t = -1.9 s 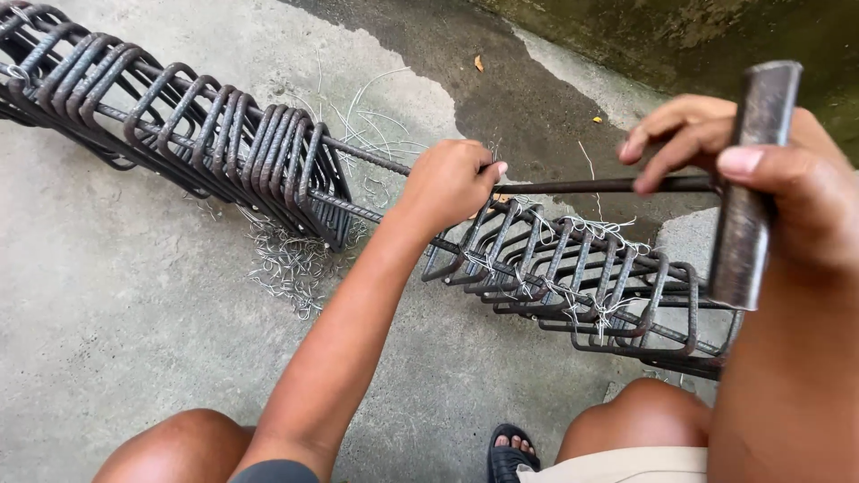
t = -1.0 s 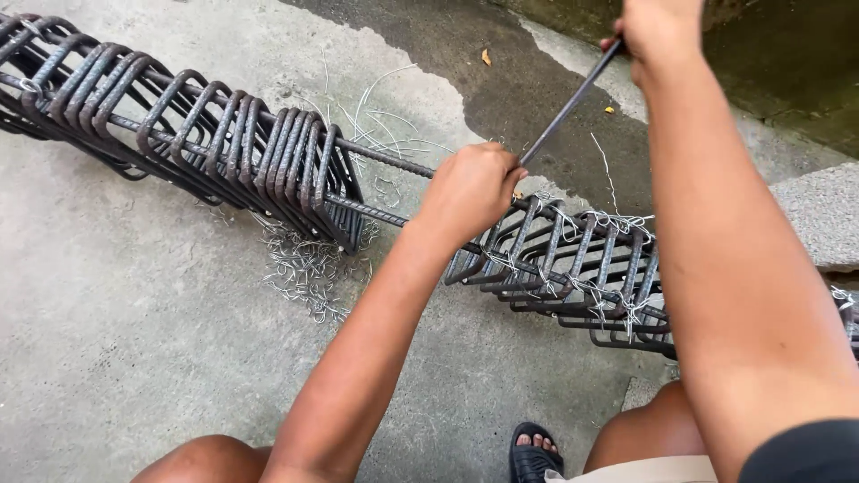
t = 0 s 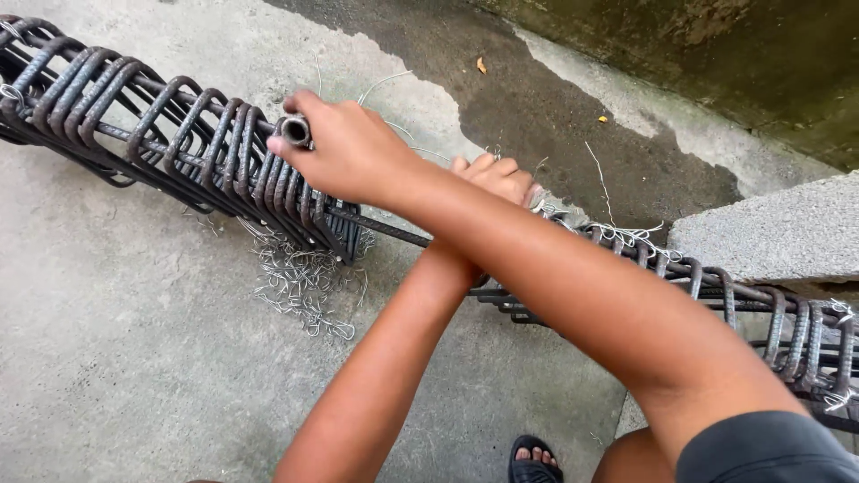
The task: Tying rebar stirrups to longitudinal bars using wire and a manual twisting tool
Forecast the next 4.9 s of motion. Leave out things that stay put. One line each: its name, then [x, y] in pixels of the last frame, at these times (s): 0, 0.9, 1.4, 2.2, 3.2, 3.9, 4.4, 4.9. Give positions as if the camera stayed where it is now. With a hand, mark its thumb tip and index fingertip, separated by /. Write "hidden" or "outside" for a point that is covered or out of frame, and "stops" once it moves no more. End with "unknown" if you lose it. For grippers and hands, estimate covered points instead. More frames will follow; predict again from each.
T-handled steel wire twisting tool: [322, 158] [432, 299] [553, 359] [593, 302] [643, 273] [683, 266] [688, 289] [686, 234]
left hand: [527, 180]/[522, 179] [597, 302]/[638, 261] [524, 436]/[520, 426] outside outside/[314, 425] [451, 273]/[449, 243] [545, 180]/[539, 176] [545, 180]/[543, 185]
right hand: [277, 141]/[288, 108] [345, 345]/[362, 350] [557, 419]/[532, 383] [618, 348]/[600, 329] [695, 324]/[682, 276] [743, 314]/[733, 274] [749, 340]/[752, 292] [768, 263]/[791, 243]

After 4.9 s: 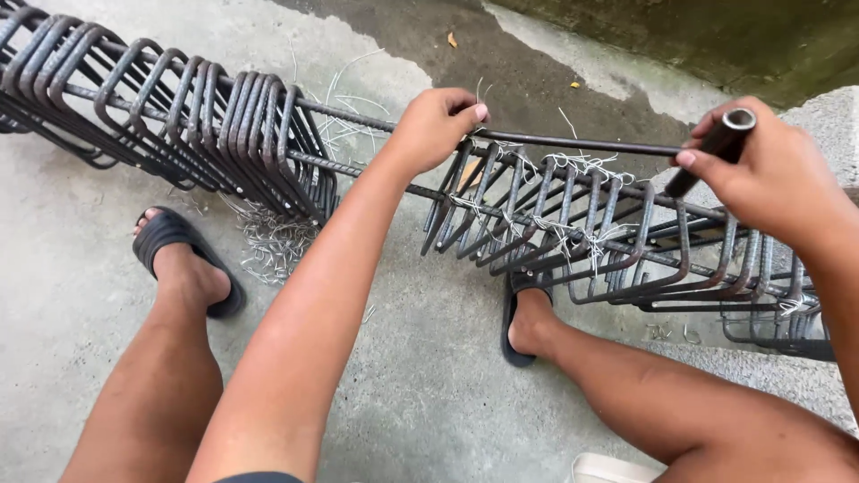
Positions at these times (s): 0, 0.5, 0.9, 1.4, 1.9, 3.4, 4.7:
T-handled steel wire twisting tool: [617, 148] [570, 117] [603, 120] [707, 213] [568, 169] [618, 89] [596, 75]
left hand: [480, 112]/[482, 121] [478, 115]/[479, 114] [475, 118]/[478, 117] [498, 143]/[509, 126] [628, 223]/[620, 270] [448, 217]/[439, 231] [449, 215]/[442, 231]
right hand: [690, 158]/[708, 137] [621, 112]/[619, 107] [666, 112]/[664, 114] outside/[797, 205] [623, 284]/[589, 269] [642, 150]/[644, 170] [612, 144]/[594, 168]

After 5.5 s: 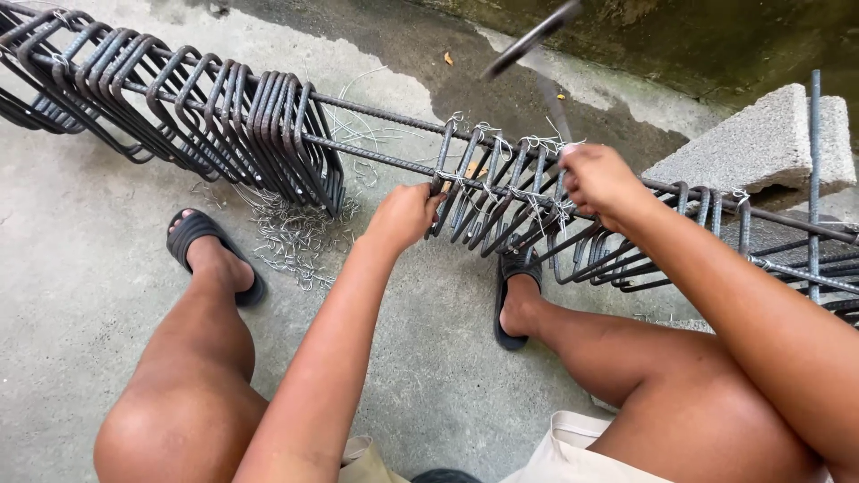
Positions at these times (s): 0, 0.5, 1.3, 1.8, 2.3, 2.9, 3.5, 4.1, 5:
T-handled steel wire twisting tool: [552, 101] [510, 117] [649, 63] [594, 117] [627, 91] [559, 24] [579, 21] [586, 36] [576, 77]
left hand: [436, 200]/[430, 214] [436, 199]/[427, 213] [416, 227]/[405, 221] [251, 185]/[228, 183] [258, 190]/[234, 180] [287, 149]/[279, 144] [295, 150]/[290, 154] [301, 154]/[296, 160] [360, 171]/[326, 160]
right hand: [569, 149]/[559, 164] [547, 174]/[542, 191] [614, 122]/[622, 138] [576, 138]/[587, 161] [610, 116]/[619, 147] [548, 56]/[553, 83] [566, 51]/[578, 79] [572, 66]/[589, 97] outside/[612, 46]

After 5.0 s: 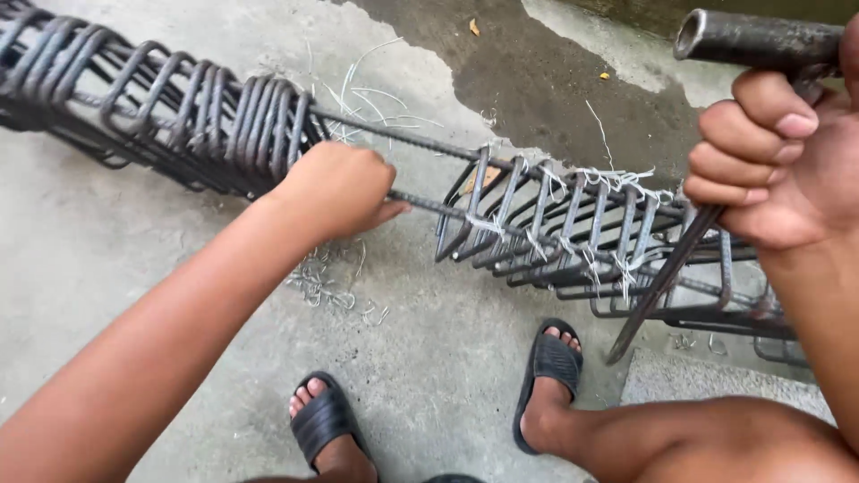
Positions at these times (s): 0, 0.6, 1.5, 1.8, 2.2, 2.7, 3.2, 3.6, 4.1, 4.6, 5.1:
T-handled steel wire twisting tool: [745, 168] [801, 179] [638, 182] [573, 177] [584, 190] [601, 203] [610, 184] [601, 185] [579, 192] [568, 203] [601, 206]
left hand: [402, 208]/[361, 193] [451, 260]/[424, 240] [490, 302]/[469, 236] [492, 305]/[473, 238] [490, 306]/[474, 241] [491, 308]/[476, 240] [490, 308]/[481, 235] [491, 312]/[482, 234] [493, 316]/[483, 238] [497, 321]/[486, 240] [498, 322]/[484, 239]
right hand: [848, 19]/[816, 133] outside [640, 208]/[646, 211] [513, 194]/[534, 188] [499, 187]/[520, 169] [520, 184]/[543, 184] [522, 146]/[547, 152] [518, 154]/[539, 154] [516, 180]/[534, 169] [522, 201]/[545, 194] [547, 171]/[561, 175]

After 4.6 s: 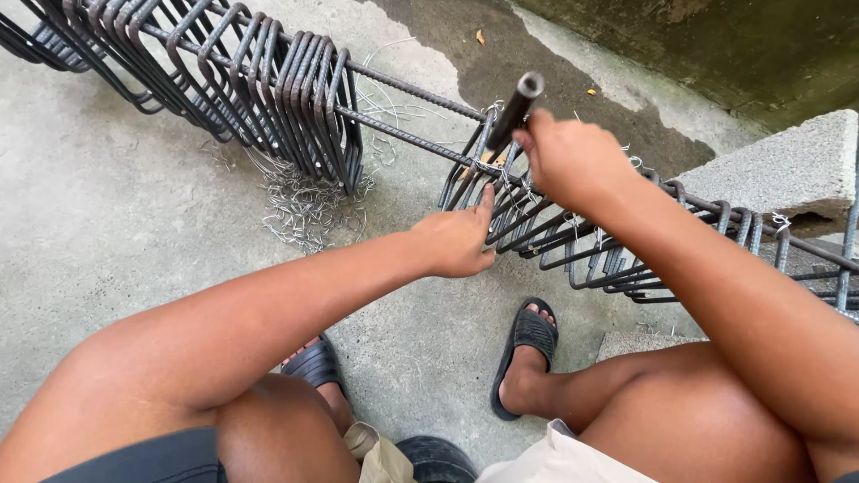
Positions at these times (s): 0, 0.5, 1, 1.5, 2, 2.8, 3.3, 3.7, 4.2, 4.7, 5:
T-handled steel wire twisting tool: [557, 145] [584, 138] [567, 157] [579, 175] [559, 131] [549, 145] [565, 112] [579, 98] [536, 149] [530, 134] [538, 169]
left hand: [489, 255]/[484, 189] [489, 257]/[482, 187] [487, 256]/[481, 190] [534, 194]/[515, 177] [462, 122]/[459, 116] [466, 190]/[448, 196] [467, 189]/[450, 197] [467, 188]/[453, 196] [457, 198]/[464, 208] [461, 228]/[459, 183] [463, 231]/[459, 194]
right hand: [521, 138]/[539, 140] [545, 101]/[554, 116] [529, 151]/[546, 157] [549, 191]/[560, 195] [611, 155]/[643, 170] [577, 166]/[599, 179] [594, 143]/[615, 158] [610, 126]/[636, 160] [577, 171]/[605, 185] [583, 158]/[615, 165] [584, 178]/[619, 177]

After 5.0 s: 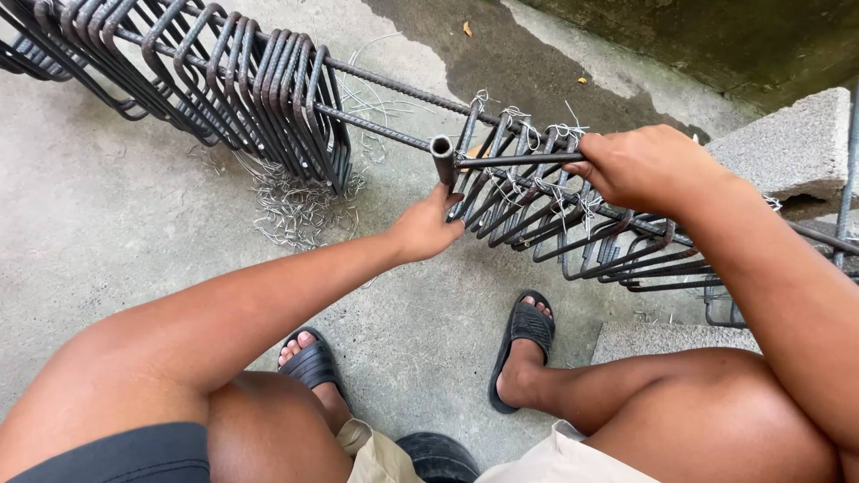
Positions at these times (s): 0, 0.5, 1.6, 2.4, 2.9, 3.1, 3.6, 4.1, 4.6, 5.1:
T-handled steel wire twisting tool: [526, 160] [532, 126] [528, 135] [534, 98] [545, 96] [549, 68] [557, 68] [585, 111] [575, 103] [575, 114]
left hand: [454, 225]/[449, 187] [449, 224]/[449, 175] [450, 227]/[453, 187] [457, 182]/[447, 187] [454, 181]/[447, 191] [457, 182]/[445, 189] [455, 181]/[445, 196] [459, 198]/[423, 221] [472, 196]/[459, 209] [484, 193]/[465, 205]
right hand: [572, 167]/[608, 165] [573, 145]/[603, 151] [579, 151]/[613, 152] [573, 117]/[606, 132] [588, 116]/[617, 133] [591, 98]/[620, 118] [588, 103]/[609, 139] [629, 135]/[661, 157] [623, 125]/[654, 143] [614, 139]/[643, 163]

